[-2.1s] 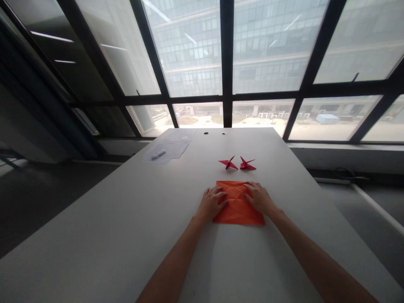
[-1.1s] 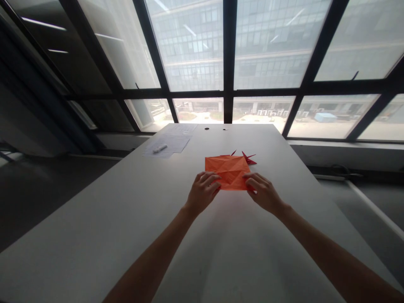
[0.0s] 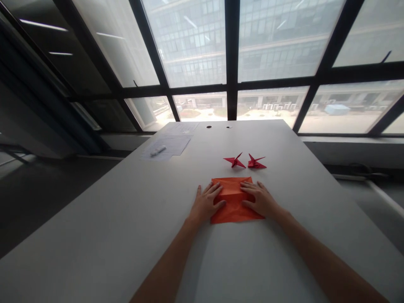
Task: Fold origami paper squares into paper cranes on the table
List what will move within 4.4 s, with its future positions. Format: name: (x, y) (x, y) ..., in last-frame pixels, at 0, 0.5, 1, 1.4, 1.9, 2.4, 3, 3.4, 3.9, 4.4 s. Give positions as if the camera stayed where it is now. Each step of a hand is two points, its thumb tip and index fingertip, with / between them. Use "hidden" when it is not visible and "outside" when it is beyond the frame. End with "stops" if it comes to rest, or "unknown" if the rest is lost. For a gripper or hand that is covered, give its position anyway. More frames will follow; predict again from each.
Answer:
left hand: (225, 202)/(223, 187) (220, 198)/(225, 195) (227, 193)/(229, 201) (228, 200)/(234, 189) (230, 201)/(233, 191) (228, 198)/(231, 194) (232, 199)/(231, 196) (240, 208)/(234, 198) (232, 203)/(233, 203) (233, 194)/(235, 197)
right hand: (244, 201)/(239, 187) (250, 194)/(245, 194) (253, 188)/(252, 179) (244, 199)/(243, 192) (247, 198)/(239, 190) (246, 201)/(239, 192) (247, 198)/(244, 199) (246, 199)/(245, 199) (244, 204)/(245, 203) (252, 191)/(247, 188)

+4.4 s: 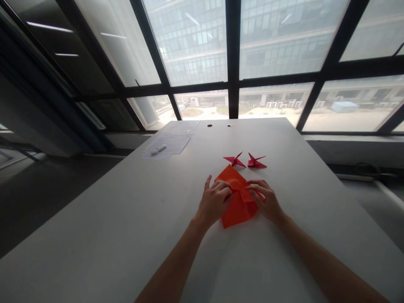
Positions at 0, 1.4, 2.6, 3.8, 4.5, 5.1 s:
orange origami paper: (237, 197) (245, 204) (238, 202) (239, 211) (241, 214) (234, 203)
left hand: (231, 194)/(233, 197) (228, 201)/(230, 204) (231, 187)/(230, 182) (235, 193)/(237, 194) (238, 196)/(240, 192) (231, 193)/(234, 192)
right hand: (251, 191)/(246, 188) (257, 186)/(253, 186) (245, 193)/(244, 190) (245, 197)/(243, 197) (241, 198)/(239, 198) (237, 201)/(238, 201)

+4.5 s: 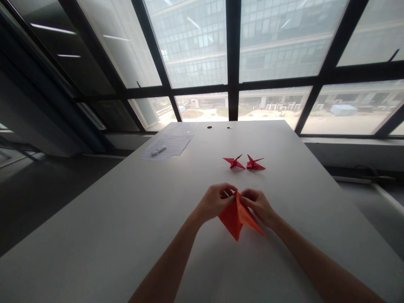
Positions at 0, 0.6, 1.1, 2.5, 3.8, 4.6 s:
orange origami paper: (239, 215) (233, 204) (235, 201) (234, 198) stops
left hand: (237, 197)/(239, 193) (230, 194)/(233, 193) (228, 191)/(227, 183) (227, 200)/(230, 186) (236, 210)/(236, 199) (233, 201)/(232, 200)
right hand: (240, 199)/(238, 199) (236, 202)/(237, 201) (243, 192)/(242, 184) (241, 202)/(234, 192) (245, 199)/(238, 196) (242, 198)/(240, 200)

